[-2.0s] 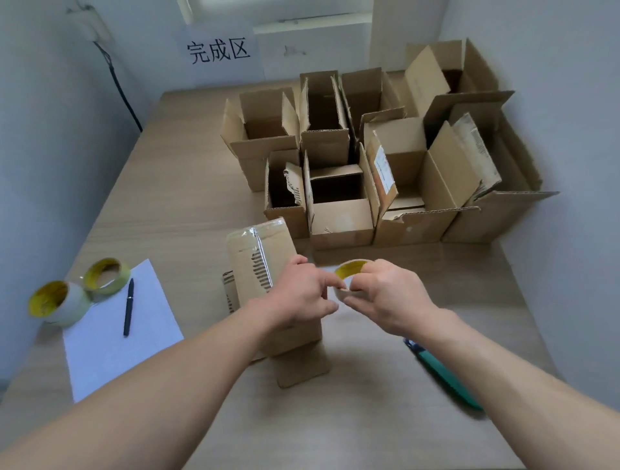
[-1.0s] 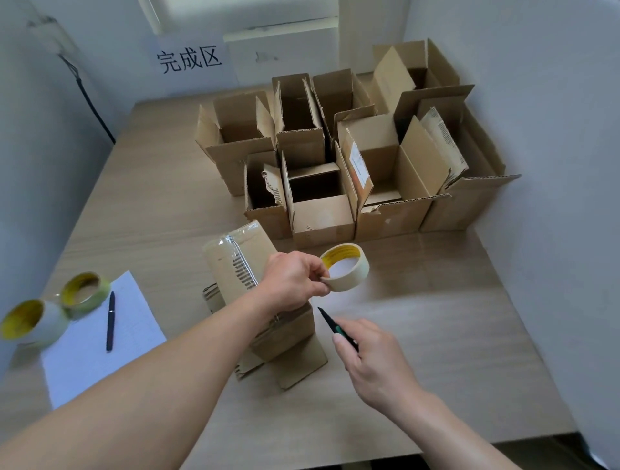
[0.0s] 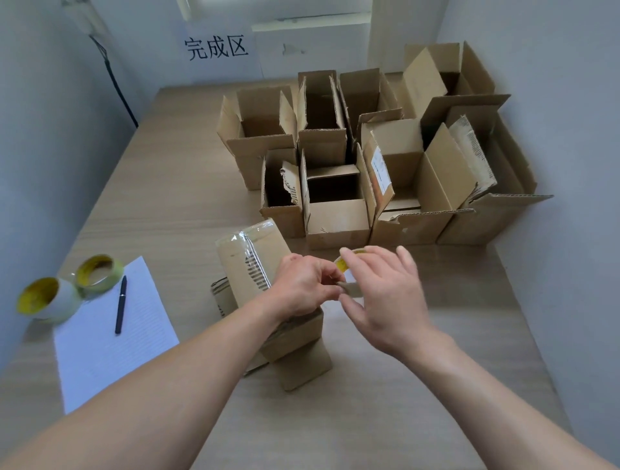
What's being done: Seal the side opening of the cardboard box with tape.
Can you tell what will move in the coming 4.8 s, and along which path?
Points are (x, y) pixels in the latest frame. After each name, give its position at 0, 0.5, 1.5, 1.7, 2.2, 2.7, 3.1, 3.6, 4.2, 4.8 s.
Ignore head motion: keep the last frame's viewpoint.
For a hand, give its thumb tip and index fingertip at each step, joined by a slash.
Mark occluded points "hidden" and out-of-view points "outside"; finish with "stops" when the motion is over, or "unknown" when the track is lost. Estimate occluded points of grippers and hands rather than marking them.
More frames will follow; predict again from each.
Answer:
narrow cardboard box with torn corrugated strip: (263, 281) (263, 281) (263, 281) (263, 281) (260, 297) (253, 288) (262, 284) (272, 295) (266, 299) (246, 318)
clear tape roll with yellow core: (351, 269) (335, 290) (391, 350) (389, 360) (361, 382) stops
green utility knife: (393, 351) (426, 372) (426, 372) (426, 372) (426, 372) (426, 372) (426, 372) hidden hidden hidden
left hand: (345, 288)/(342, 291) (325, 313)/(327, 287) (311, 282)/(331, 270) (273, 281)/(269, 266) (256, 313)/(263, 297) (248, 306)/(262, 295) (246, 239)/(235, 232) (247, 237)/(241, 245) (259, 287)/(218, 276) (205, 307)/(241, 305)
right hand: (342, 293)/(348, 252) (342, 294)/(328, 293) (385, 386)/(368, 366) (374, 381)/(368, 373) (341, 355)/(356, 328) (292, 295)/(288, 270) (291, 296)/(282, 266) (269, 241)/(279, 221) (266, 230)/(266, 234) (283, 282)/(275, 300)

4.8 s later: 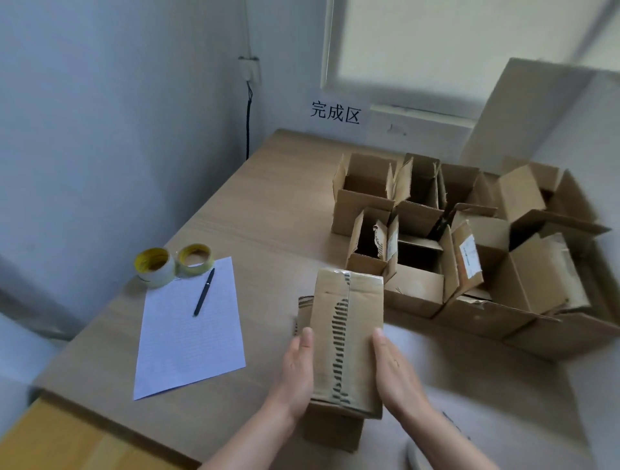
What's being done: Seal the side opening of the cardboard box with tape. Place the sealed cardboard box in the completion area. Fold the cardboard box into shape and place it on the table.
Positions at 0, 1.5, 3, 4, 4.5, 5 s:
narrow cardboard box with torn corrugated strip: (347, 344) (311, 243) (220, 466) stops
left hand: (312, 321)/(327, 331) (271, 267)/(271, 273) outside unknown
right hand: (381, 324)/(355, 338) (337, 245)/(340, 257) outside unknown

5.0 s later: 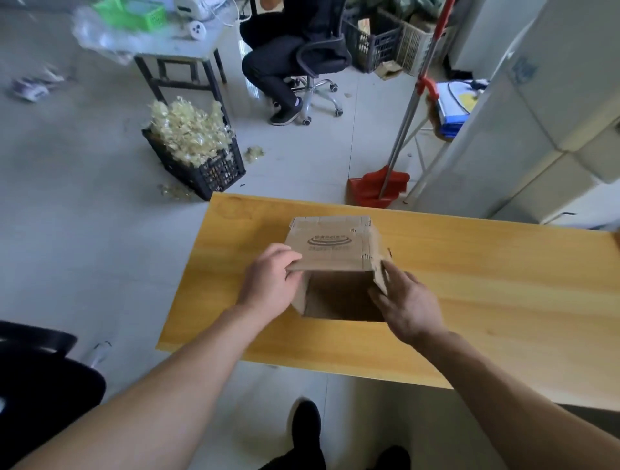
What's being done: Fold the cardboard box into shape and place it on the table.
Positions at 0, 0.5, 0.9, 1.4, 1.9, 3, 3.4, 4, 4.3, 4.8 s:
small cardboard box with printed logo: (334, 266) (346, 292) (346, 294) (345, 299) (354, 305) outside outside outside outside outside
left hand: (295, 273)/(298, 258) (313, 240)/(301, 248) (327, 237)/(314, 252) (330, 270)/(304, 254) (311, 272)/(329, 277) outside outside outside outside outside
right hand: (372, 290)/(380, 267) (403, 279)/(406, 272) (354, 281)/(374, 292) (371, 324)/(374, 304) (377, 313)/(428, 251) outside outside outside outside outside

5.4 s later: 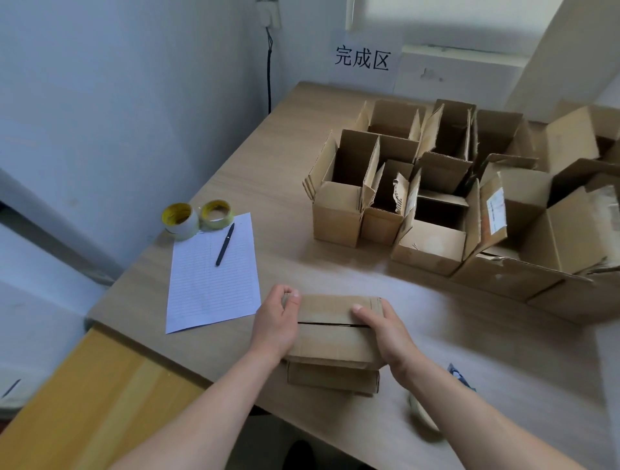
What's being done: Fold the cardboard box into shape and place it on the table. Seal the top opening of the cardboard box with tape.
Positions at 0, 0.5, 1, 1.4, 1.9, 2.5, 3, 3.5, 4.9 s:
small cardboard box with printed logo: (334, 339) (332, 342) (326, 350) (334, 359) (337, 359) (346, 357) (342, 358) (321, 365) (319, 375)
clear tape roll with yellow core: (424, 412) (424, 412) (424, 412) (424, 412) (424, 412) (435, 404) (433, 347) (356, 334) (356, 336)
left hand: (294, 288)/(296, 298) (295, 291)/(296, 300) (304, 296)/(299, 313) (345, 358)/(338, 313) (335, 376)/(342, 324) (341, 368)/(341, 335) (333, 372)/(337, 336) (312, 338)/(321, 308) (338, 348)/(345, 306)
right hand: (353, 305)/(356, 306) (349, 313)/(354, 310) (352, 319)/(358, 302) (361, 317)/(355, 318) (354, 329)/(358, 310) (462, 416)/(441, 399) (439, 375)/(436, 378) (363, 345)/(373, 357) (364, 350)/(368, 361)

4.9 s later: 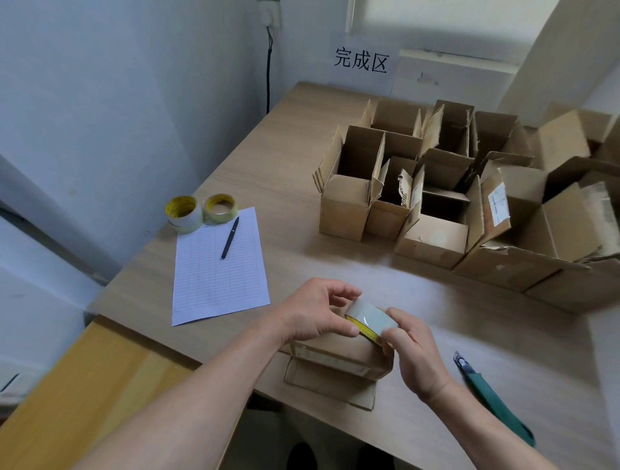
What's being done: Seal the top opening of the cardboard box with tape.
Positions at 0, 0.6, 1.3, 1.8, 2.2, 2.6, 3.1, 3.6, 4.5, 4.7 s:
small cardboard box with printed logo: (337, 359) (336, 357) (335, 352) (338, 351) (331, 348) (336, 346) (325, 349) (327, 354) (341, 343) (343, 342)
clear tape roll with yellow core: (370, 322) (367, 324) (367, 321) (367, 311) (347, 306) (344, 300) (332, 316) (319, 312) (403, 326) (414, 329)
left hand: (356, 332)/(360, 292) (337, 297)/(347, 295) (350, 299)/(356, 301) (322, 287)/(328, 295) (299, 291)/(303, 300) (298, 292)/(301, 299) (286, 302)/(291, 308) (291, 303)/(292, 309) (306, 292)/(315, 292) (307, 291)/(317, 293)
right hand: (384, 332)/(386, 343) (382, 332)/(383, 346) (382, 331)/(378, 343) (381, 327)/(381, 314) (367, 318)/(364, 305) (364, 300)/(362, 299) (349, 336)/(347, 307) (338, 331)/(338, 307) (400, 313)/(416, 326) (403, 325)/(428, 332)

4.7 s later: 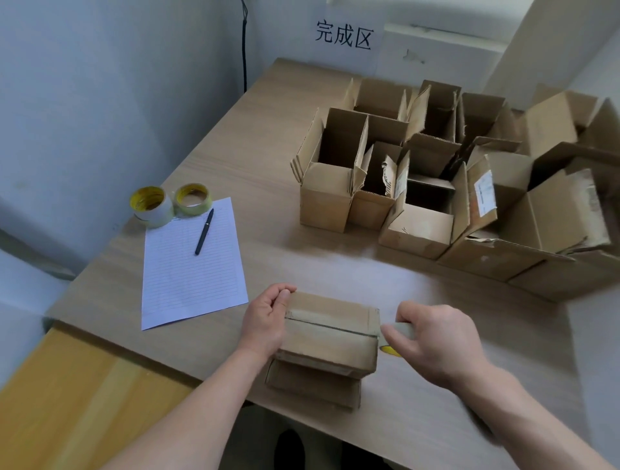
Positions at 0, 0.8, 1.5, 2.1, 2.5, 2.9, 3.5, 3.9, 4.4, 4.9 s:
small cardboard box with printed logo: (325, 343) (330, 353) (330, 353) (353, 319) (350, 313) (347, 297) (347, 303) (352, 305) stops
clear tape roll with yellow core: (397, 340) (413, 362) (409, 383) (379, 397) (379, 397) (349, 379) (356, 410) (367, 417) (365, 423) (360, 430)
green utility knife: (473, 397) (473, 397) (473, 397) (473, 397) (473, 397) (473, 397) (473, 397) (467, 387) (410, 403) (441, 407)
left hand: (285, 290)/(297, 292) (326, 324)/(309, 297) (324, 320)/(310, 299) (355, 299)/(334, 263) (342, 251)/(335, 266) (356, 364)/(328, 347) (345, 360)/(350, 364) (346, 362)/(351, 368) (348, 362)/(352, 368) (344, 361)/(349, 374)
right hand: (386, 327)/(412, 333) (394, 342)/(420, 356) (383, 360)/(399, 334) (358, 375)/(362, 328) (359, 345)/(357, 322) (350, 332)/(354, 311) (356, 332)/(355, 306) (473, 411)/(473, 394) (411, 402)/(397, 373) (437, 407)/(429, 383)

